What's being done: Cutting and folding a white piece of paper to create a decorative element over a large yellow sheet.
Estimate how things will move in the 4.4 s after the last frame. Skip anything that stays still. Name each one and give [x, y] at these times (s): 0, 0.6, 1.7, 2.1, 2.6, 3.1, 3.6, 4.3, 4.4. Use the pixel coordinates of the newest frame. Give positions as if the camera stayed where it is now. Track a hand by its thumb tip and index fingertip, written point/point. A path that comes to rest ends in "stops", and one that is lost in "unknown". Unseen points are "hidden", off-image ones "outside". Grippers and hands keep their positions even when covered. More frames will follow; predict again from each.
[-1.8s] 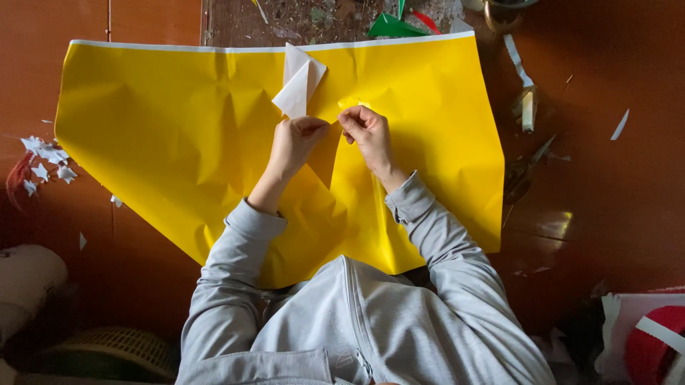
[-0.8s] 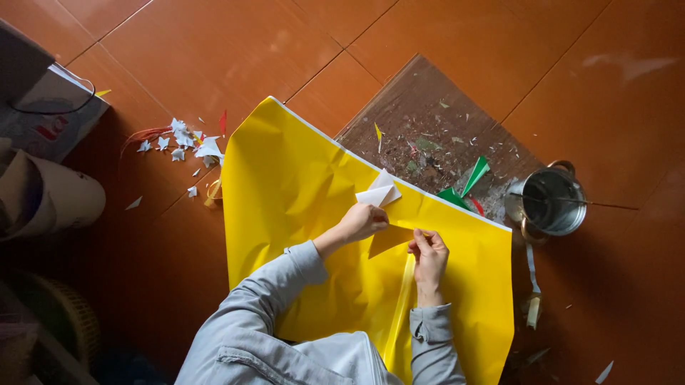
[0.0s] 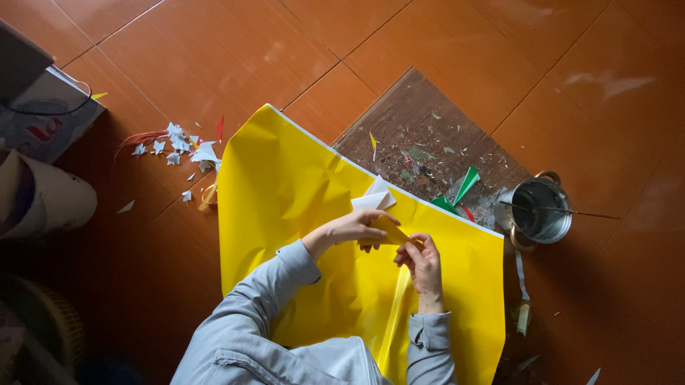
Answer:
yellow folded paper triangle: [393, 232] [389, 252] [402, 234] [388, 246] [389, 249] [401, 240] [388, 246] [399, 211] [399, 213]
left hand: [385, 234]/[394, 226] [390, 244]/[388, 252] [392, 239]/[384, 247] [388, 237]/[385, 245] [381, 236]/[379, 237] [388, 230]/[385, 229] [387, 239]/[385, 242] [391, 210]/[392, 214] [390, 210]/[390, 215]
right hand: [409, 243]/[409, 239] [404, 242]/[400, 240] [411, 227]/[407, 228] [397, 230]/[393, 234] [403, 232]/[401, 237] [423, 226]/[419, 234] [446, 229]/[434, 228] [395, 231]/[398, 228] [395, 232]/[399, 223]

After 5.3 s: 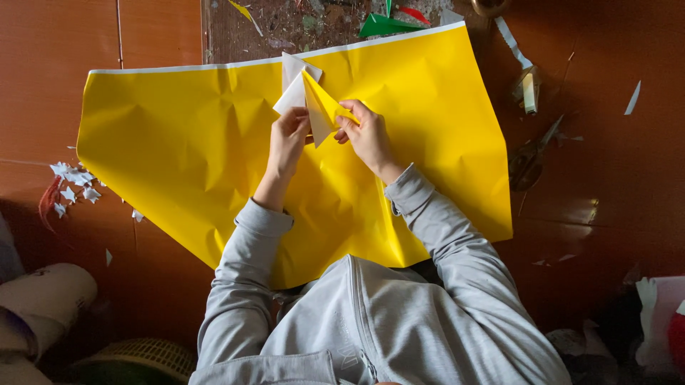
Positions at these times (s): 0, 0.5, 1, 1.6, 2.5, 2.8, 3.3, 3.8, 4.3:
yellow folded paper triangle: [324, 105] [352, 82] [326, 102] [363, 19] stops
yellow and white paper triangle: hidden [294, 103] [321, 48] outside stops
folded yellow paper with white backing: [290, 97] [290, 97] [290, 97] [304, 99] [306, 111] [306, 112] [311, 121] stops
left hand: [310, 116]/[311, 115] [302, 115]/[302, 118] [308, 108]/[314, 121] [294, 100]/[283, 79] [307, 99]/[310, 104] [306, 99]/[309, 105] [310, 100]/[313, 108] [307, 101]/[312, 105] [305, 103]/[309, 104]
right hand: [337, 117]/[338, 106] [359, 100]/[360, 97] [341, 116]/[341, 111] [338, 114]/[338, 94] [322, 127]/[333, 127] [322, 120]/[329, 122] [318, 122]/[322, 113] [322, 117]/[324, 107] [324, 125]/[327, 124]

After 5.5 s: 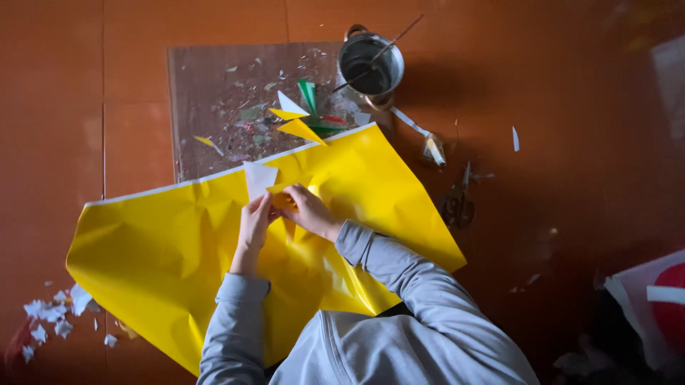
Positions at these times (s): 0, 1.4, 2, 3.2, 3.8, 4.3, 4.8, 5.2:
left hand: [267, 194]/[278, 195] [266, 196]/[259, 182] [264, 197]/[266, 180] [276, 192]/[279, 185] [274, 190]/[279, 184] [275, 191]/[279, 186] [267, 199]/[273, 196] [261, 205]/[272, 201]
right hand: [278, 209]/[281, 195] [287, 198]/[290, 197] [296, 179]/[295, 176] [296, 174]/[298, 178] [296, 175]/[300, 178] [296, 176]/[298, 178] [301, 180]/[299, 179] [307, 183]/[301, 185]

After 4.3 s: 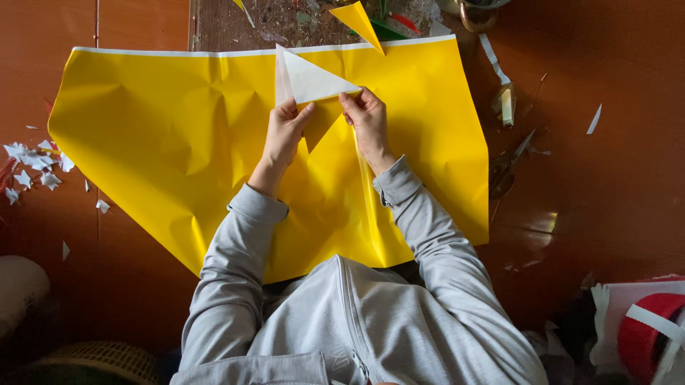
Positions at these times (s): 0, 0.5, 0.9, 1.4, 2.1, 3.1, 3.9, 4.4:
folded yellow paper with white backing: [319, 101] [314, 115] [315, 127] [314, 143] [315, 140] [322, 143] [337, 128] [336, 123]
left hand: [312, 105]/[317, 101] [301, 112]/[309, 111] [293, 118]/[307, 117] [319, 121]/[319, 121] [319, 119]/[318, 117] [326, 122]/[326, 119] [317, 117]/[320, 117] [313, 112]/[320, 111]
right hand: [342, 95]/[343, 98] [347, 102]/[345, 100] [353, 108]/[347, 109] [343, 117]/[332, 114] [328, 108]/[325, 115] [348, 100]/[349, 101] [356, 98]/[359, 100] [356, 97]/[358, 98]

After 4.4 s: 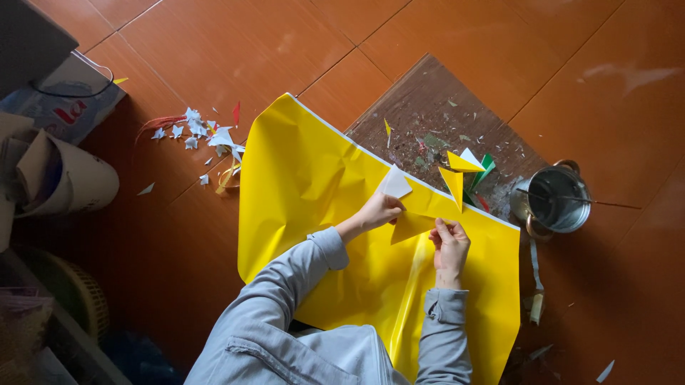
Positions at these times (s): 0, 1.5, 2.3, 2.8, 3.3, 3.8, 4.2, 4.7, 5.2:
folded yellow paper with white backing: [412, 227] [396, 222] [403, 212] [396, 218] [413, 220] [402, 219] [399, 214] [392, 198] [394, 190]
left hand: [400, 209]/[404, 212] [405, 221]/[398, 230] [406, 212]/[397, 223] [403, 208]/[401, 209] [402, 215]/[401, 218] [401, 221]/[394, 222] [396, 205]/[395, 209] [395, 197]/[394, 199] [396, 191]/[396, 191]
right hand: [440, 219]/[441, 222] [418, 211]/[412, 210] [437, 201]/[422, 200] [410, 205]/[408, 209] [441, 204]/[439, 210] [429, 207]/[428, 213] [422, 210]/[420, 209] [395, 213]/[394, 212] [399, 209]/[402, 199]

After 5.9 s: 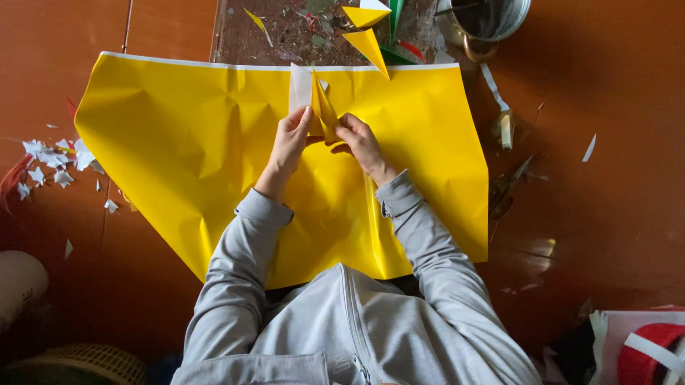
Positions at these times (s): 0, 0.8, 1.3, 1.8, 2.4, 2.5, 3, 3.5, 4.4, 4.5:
folded yellow paper with white backing: [322, 111] [315, 120] [362, 28] [382, 46] stops
white folded paper triangle: [302, 86] [302, 86] [302, 86] [307, 94] [321, 122] [330, 146] [343, 138] [362, 118] [325, 121] [325, 121]
white folded paper with yellow inside: hidden hidden hidden [299, 104] [312, 118] [314, 121] [327, 136] [324, 148] [329, 153] [338, 166]
left hand: [309, 111]/[324, 111] [320, 134]/[318, 123] [300, 120]/[290, 102] [303, 120]/[285, 107] [318, 131]/[313, 122] [323, 144]/[324, 136] [322, 142]/[324, 128] [312, 140]/[313, 133] [327, 142]/[334, 138] [328, 142]/[333, 137]
right hand: [337, 125]/[334, 130] [334, 134]/[333, 131] [371, 50]/[375, 39] [310, 99]/[323, 80] [332, 131]/[328, 99] [346, 145]/[334, 114] [344, 150]/[343, 135] [364, 134]/[364, 130] [334, 163]/[336, 155] [342, 153]/[343, 147]

